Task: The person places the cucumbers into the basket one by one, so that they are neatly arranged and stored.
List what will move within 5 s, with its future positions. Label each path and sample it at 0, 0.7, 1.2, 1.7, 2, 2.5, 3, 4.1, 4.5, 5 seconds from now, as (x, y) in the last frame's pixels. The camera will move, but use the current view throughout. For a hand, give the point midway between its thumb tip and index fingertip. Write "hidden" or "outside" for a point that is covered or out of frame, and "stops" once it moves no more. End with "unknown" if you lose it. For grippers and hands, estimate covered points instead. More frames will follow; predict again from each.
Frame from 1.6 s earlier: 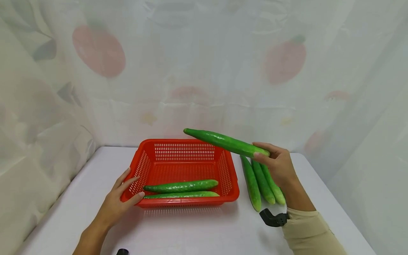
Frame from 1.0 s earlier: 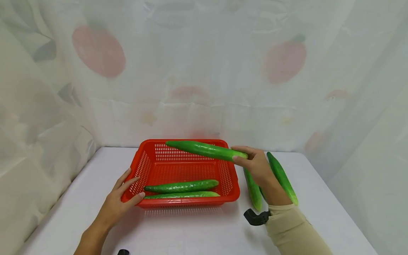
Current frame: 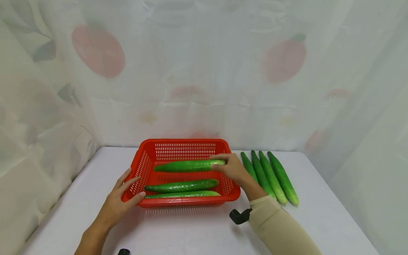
green cucumber: (189, 166) (184, 172) (182, 174) stops
right hand: (206, 163) (197, 167) (198, 170) (197, 170) (196, 170) (196, 168) (199, 166) (223, 161) (240, 161) (260, 163)

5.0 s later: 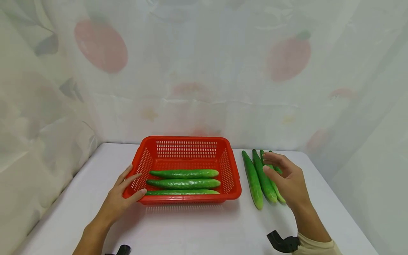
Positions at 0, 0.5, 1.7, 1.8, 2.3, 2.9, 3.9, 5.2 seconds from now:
green cucumber: (284, 177) (284, 177) (284, 177) (284, 177) (284, 177) (282, 176) (289, 173) (283, 157)
right hand: (261, 162) (281, 161) (292, 173) (292, 175) (290, 181) (286, 186) (301, 184) (300, 170)

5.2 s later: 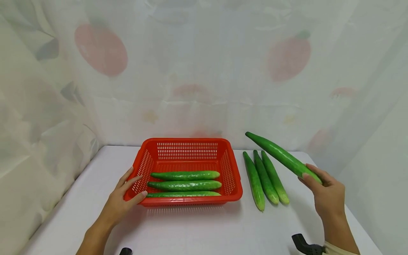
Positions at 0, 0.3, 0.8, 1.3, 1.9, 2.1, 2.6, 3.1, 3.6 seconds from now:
green cucumber: (284, 157) (276, 150) (255, 143) (230, 143) (209, 149) (202, 151) (194, 156) (190, 160) (187, 163)
right hand: (301, 170) (296, 163) (277, 153) (251, 149) (228, 152) (221, 152) (210, 155) (205, 158) (200, 159)

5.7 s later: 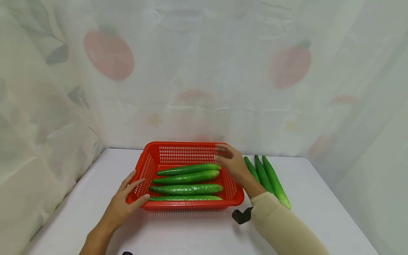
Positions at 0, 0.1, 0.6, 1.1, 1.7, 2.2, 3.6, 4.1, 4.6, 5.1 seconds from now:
right hand: (210, 152) (213, 151) (233, 150) (253, 155) (275, 163) (284, 169) (284, 188) (281, 191) (282, 194) (292, 192)

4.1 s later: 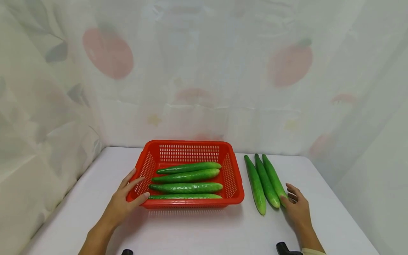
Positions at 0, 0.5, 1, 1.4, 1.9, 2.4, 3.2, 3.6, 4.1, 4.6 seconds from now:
green cucumber: (275, 180) (277, 179) (282, 179) (285, 177) (281, 168) (272, 160) (250, 151) (234, 146) (215, 142) (204, 145)
right hand: (280, 190) (281, 192) (291, 191) (296, 189) (293, 182) (288, 174) (269, 163) (254, 154) (236, 147) (222, 145)

